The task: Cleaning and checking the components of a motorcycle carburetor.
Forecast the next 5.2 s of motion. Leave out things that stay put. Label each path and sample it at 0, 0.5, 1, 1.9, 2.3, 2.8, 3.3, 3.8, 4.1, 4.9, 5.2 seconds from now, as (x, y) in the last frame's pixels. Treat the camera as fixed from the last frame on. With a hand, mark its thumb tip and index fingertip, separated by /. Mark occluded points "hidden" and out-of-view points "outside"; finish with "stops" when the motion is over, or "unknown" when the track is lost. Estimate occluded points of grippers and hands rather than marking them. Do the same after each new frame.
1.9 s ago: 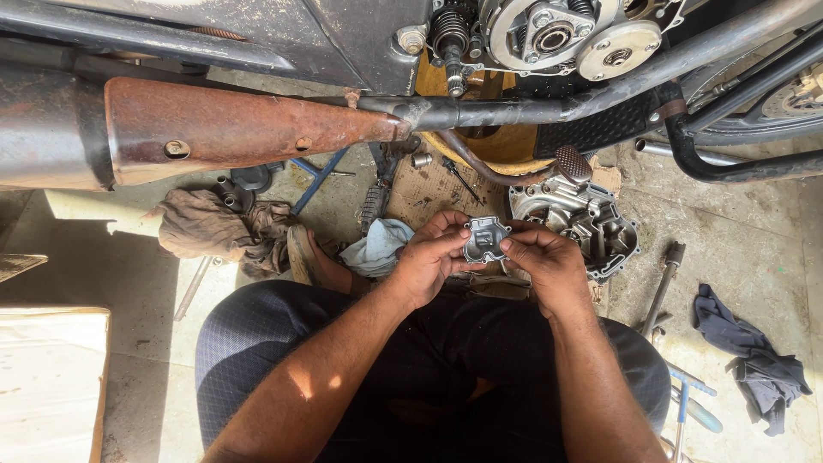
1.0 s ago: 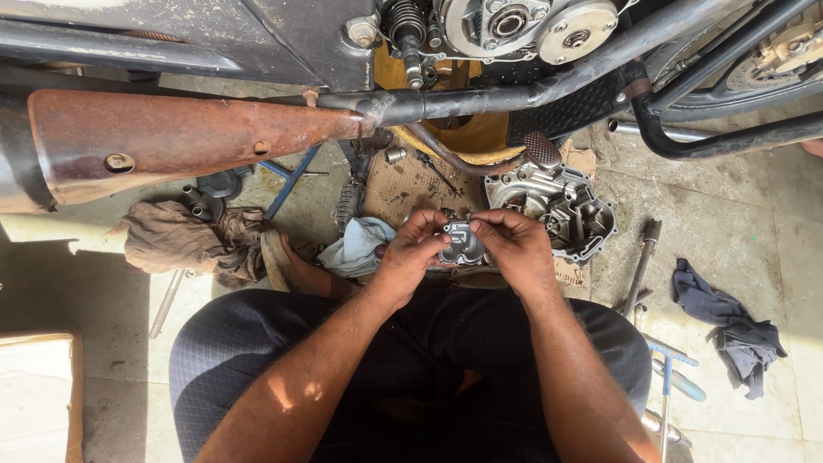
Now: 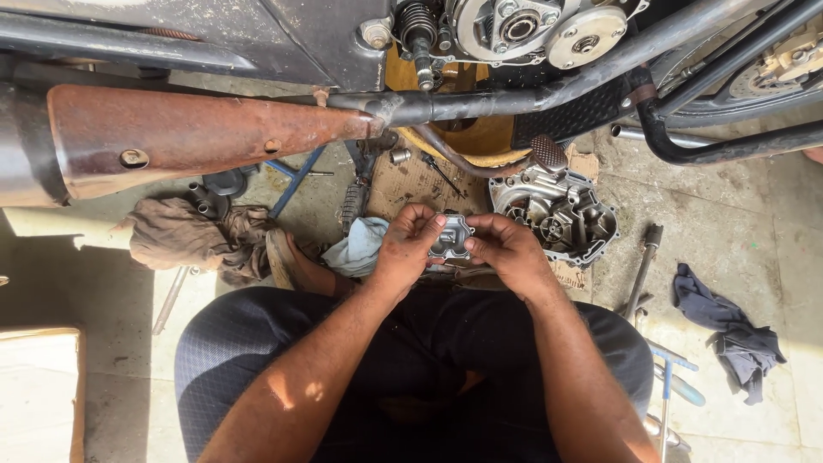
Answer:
carburetor float bowl: (450, 237) (445, 232) (446, 231) (434, 218) (461, 218) (480, 213) (477, 221) (441, 221) (428, 224) (422, 231) (427, 225)
metal carburetor body: hidden hidden hidden (422, 257) (422, 257) (437, 245) (432, 221) (434, 249) (444, 239) (443, 236) (452, 232)
left hand: (442, 217)/(438, 220) (434, 215)/(432, 217) (437, 215)/(433, 217) (418, 195)/(417, 200) (414, 212)/(406, 205) (416, 267)/(413, 209) (407, 232)/(395, 196) (369, 233)/(364, 211) (377, 231)/(366, 206) (392, 228)/(371, 203) (393, 240)/(380, 193)
right hand: (465, 244)/(465, 224) (456, 245)/(457, 219) (454, 242)/(459, 214) (459, 216)/(439, 214) (483, 204)/(453, 207) (503, 202)/(475, 203) (503, 211)/(472, 208) (466, 210)/(446, 207) (451, 211)/(428, 208) (436, 220)/(421, 210) (434, 227)/(426, 209)

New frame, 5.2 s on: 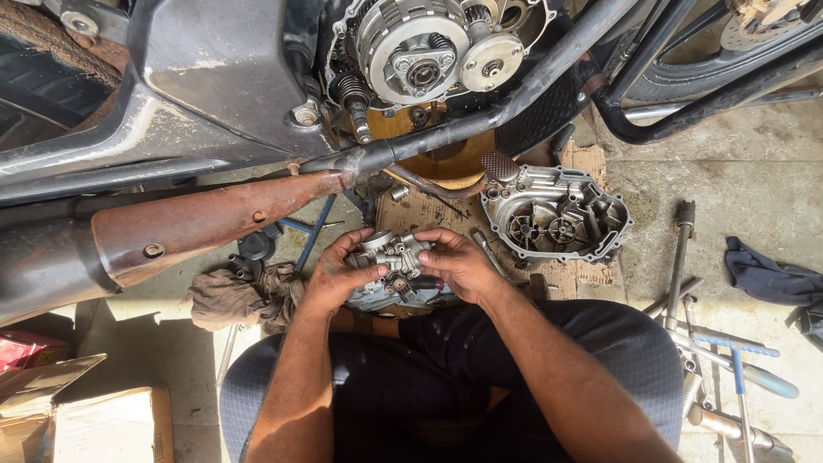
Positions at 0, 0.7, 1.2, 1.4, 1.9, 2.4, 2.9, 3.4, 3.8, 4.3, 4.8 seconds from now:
carburetor float bowl: (418, 252) (426, 250) (430, 251) (433, 247) (414, 249) (408, 251) (366, 226) (376, 228) (383, 230) (416, 254) (416, 253)
metal carburetor body: (391, 260) (388, 254) (393, 251) (398, 247) (386, 247) (373, 249) (333, 224) (327, 218) (338, 224) (360, 262) (362, 253)
left hand: (386, 271)/(373, 233) (389, 289)/(381, 229) (396, 291)/(388, 230) (404, 278)/(394, 220) (426, 261)/(400, 230) (417, 252)/(399, 229) (377, 224)/(344, 217) (384, 223)/(353, 219) (386, 227)/(364, 218) (417, 246)/(406, 235) (418, 244)/(404, 234)
right hand: (422, 253)/(415, 238) (415, 276)/(421, 223) (418, 278)/(419, 234) (418, 273)/(425, 229) (420, 283)/(417, 224) (414, 273)/(414, 215) (471, 234)/(467, 229) (445, 228)/(463, 224) (437, 253)/(446, 242) (441, 252)/(441, 242) (432, 249)/(431, 241)

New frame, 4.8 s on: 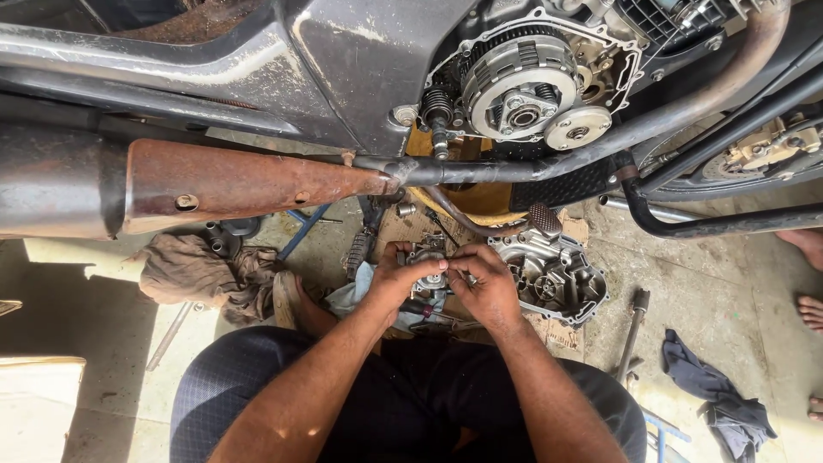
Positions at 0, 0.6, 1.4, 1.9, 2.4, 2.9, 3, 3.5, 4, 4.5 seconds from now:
carburetor float bowl: (428, 271) (425, 266) (404, 239) (396, 235) (400, 237) (418, 243) (415, 244) (410, 239) (393, 235) (393, 228)
metal carburetor body: (427, 268) (424, 261) (402, 234) (400, 226) (402, 227) (417, 237) (414, 237) (409, 233) (392, 229) (389, 221)
left hand: (440, 265)/(414, 248) (439, 261)/(409, 243) (409, 231)/(368, 223) (391, 222)/(371, 215) (407, 225)/(373, 225) (418, 234)/(398, 225) (415, 232)/(397, 226) (406, 228)/(384, 227) (392, 223)/(367, 229) (406, 224)/(362, 219)
right hand: (449, 272)/(451, 265) (448, 271)/(448, 261) (458, 259)/(457, 253) (409, 250)/(420, 250) (440, 265)/(439, 256) (430, 267)/(433, 260) (429, 265)/(431, 259) (432, 265)/(428, 248) (459, 261)/(451, 249) (410, 260)/(416, 251)

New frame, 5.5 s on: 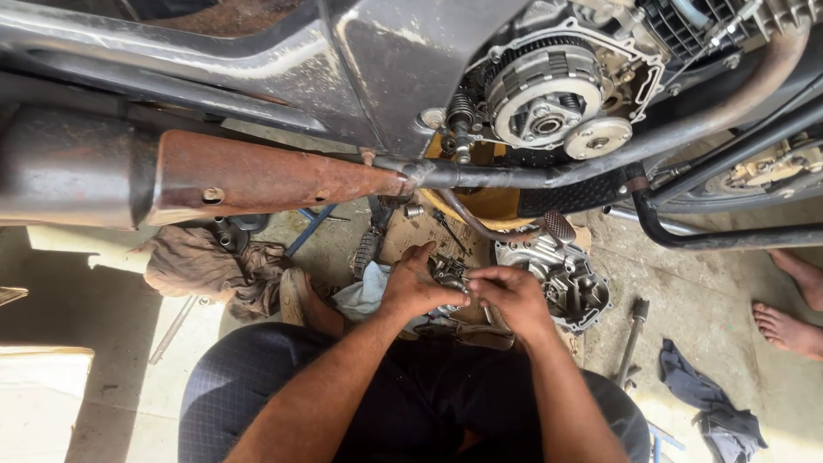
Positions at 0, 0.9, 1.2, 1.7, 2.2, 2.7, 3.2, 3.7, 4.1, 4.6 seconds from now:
carburetor float bowl: hidden hidden hidden hidden (428, 257) (437, 275) (446, 272) (447, 268) (439, 266) (439, 266)
metal carburetor body: (447, 274) (448, 270) (450, 272) (425, 250) (428, 253) (437, 277) (445, 276) (446, 272) (438, 271) (438, 271)
purple and black screwdriver handle: (422, 307) (422, 307) (422, 307) (422, 307) (420, 301) (492, 300) (612, 280) (742, 271) (799, 268) (460, 383)
steel screwdriver shaft: (464, 323) (464, 323) (464, 323) (464, 323) (481, 319) (503, 314) (531, 307) (563, 297) (572, 321) (578, 342)
left hand: (465, 303)/(425, 243) (468, 311)/(433, 243) (469, 315)/(437, 243) (449, 269)/(405, 227) (437, 247)/(413, 228) (450, 259)/(433, 254) (453, 261)/(438, 256) (450, 251)/(414, 236) (464, 249)/(454, 223) (443, 400)/(448, 347)
right hand: (476, 282)/(471, 274) (454, 283)/(452, 279) (454, 284)/(456, 278) (470, 262)/(466, 256) (446, 310)/(442, 305) (477, 319)/(482, 290) (559, 303)/(564, 279) (668, 287)/(663, 245) (714, 287)/(700, 244) (453, 390)/(467, 362)

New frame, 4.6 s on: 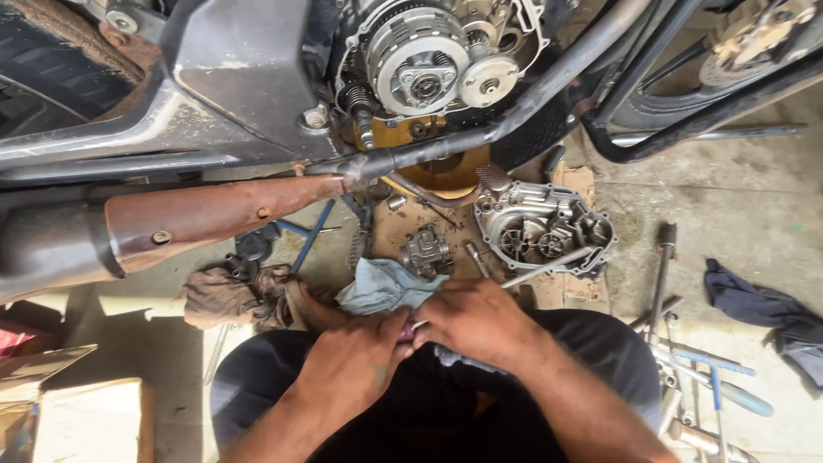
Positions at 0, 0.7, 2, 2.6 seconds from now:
purple and black screwdriver handle: (404, 332) (384, 379) (416, 367) (569, 139)
steel screwdriver shaft: (527, 275) (697, 333) (509, 315) hidden
left hand: (405, 353)/(402, 307) (394, 388)/(390, 356) (447, 380)/(435, 361) (407, 246)/(398, 221)
right hand: (417, 344)/(428, 317) outside (598, 317)/(674, 280) (547, 196)/(533, 179)

